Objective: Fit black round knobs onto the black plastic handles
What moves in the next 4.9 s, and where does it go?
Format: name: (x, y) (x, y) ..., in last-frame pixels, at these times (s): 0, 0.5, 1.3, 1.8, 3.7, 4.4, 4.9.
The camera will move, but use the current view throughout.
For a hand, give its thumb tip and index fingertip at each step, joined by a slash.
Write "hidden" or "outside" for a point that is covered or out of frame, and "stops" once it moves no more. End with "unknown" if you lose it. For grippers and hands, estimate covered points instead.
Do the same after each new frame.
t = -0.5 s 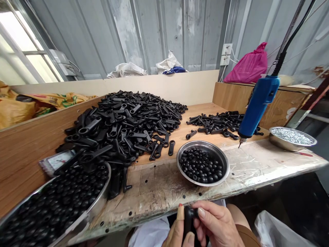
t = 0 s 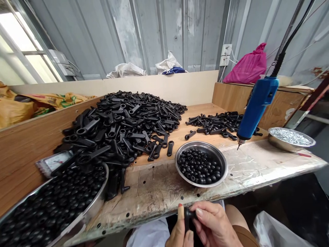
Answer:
black plastic handle: (187, 221) (207, 184) hidden hidden hidden hidden hidden
black round knob: (194, 214) (220, 177) hidden hidden hidden hidden hidden
black plastic handle: hidden hidden hidden hidden (166, 227) (164, 237) hidden
right hand: (195, 209)/(189, 214) (222, 178)/(216, 177) (183, 142)/(185, 140) (188, 124)/(190, 121) (203, 228)/(194, 224) unknown

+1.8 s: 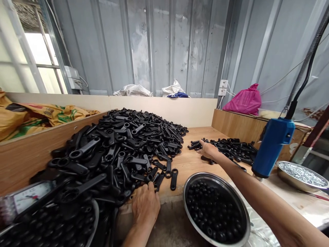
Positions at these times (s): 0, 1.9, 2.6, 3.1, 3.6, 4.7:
black plastic handle: (159, 180) (159, 180) (159, 180) (159, 180) (159, 180) (161, 188)
left hand: (153, 192)/(152, 189) outside/(167, 237) outside unknown
right hand: (196, 151)/(196, 147) outside unknown

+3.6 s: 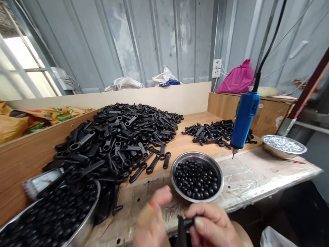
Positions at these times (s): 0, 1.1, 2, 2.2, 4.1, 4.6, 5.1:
black plastic handle: (153, 165) (155, 168) (152, 209) (170, 225) (190, 246) outside (174, 200)
black round knob: hidden hidden (190, 195) (197, 226) (200, 244) (194, 244) (187, 190)

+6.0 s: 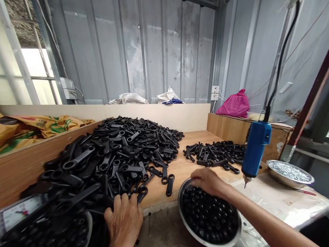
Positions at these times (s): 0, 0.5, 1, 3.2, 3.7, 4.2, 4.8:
black plastic handle: (140, 196) (140, 196) (149, 202) outside outside outside hidden
left hand: (133, 204)/(135, 200) (133, 206)/(135, 207) (141, 214)/(147, 201) unknown
right hand: (193, 182)/(191, 183) (198, 213)/(189, 199) (205, 200)/(197, 201) outside outside outside (200, 145)/(200, 143)

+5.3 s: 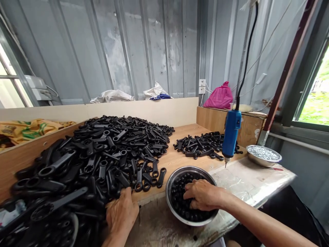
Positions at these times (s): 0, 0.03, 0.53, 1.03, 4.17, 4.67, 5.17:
black plastic handle: hidden hidden (140, 241) hidden outside outside outside
left hand: (129, 201)/(132, 194) (130, 201)/(133, 194) (146, 236)/(147, 226) unknown
right hand: (193, 209)/(186, 206) (193, 206)/(187, 205) (193, 211)/(185, 213) outside outside outside outside

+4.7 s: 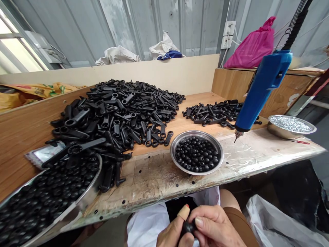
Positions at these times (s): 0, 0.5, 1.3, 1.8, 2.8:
black plastic handle: (186, 232) (181, 205) hidden hidden hidden
black round knob: (194, 225) (190, 202) hidden hidden hidden
right hand: (195, 219)/(188, 230) (191, 199)/(188, 211) (191, 109)/(193, 108) (194, 160)/(191, 160) (175, 119)/(176, 117)

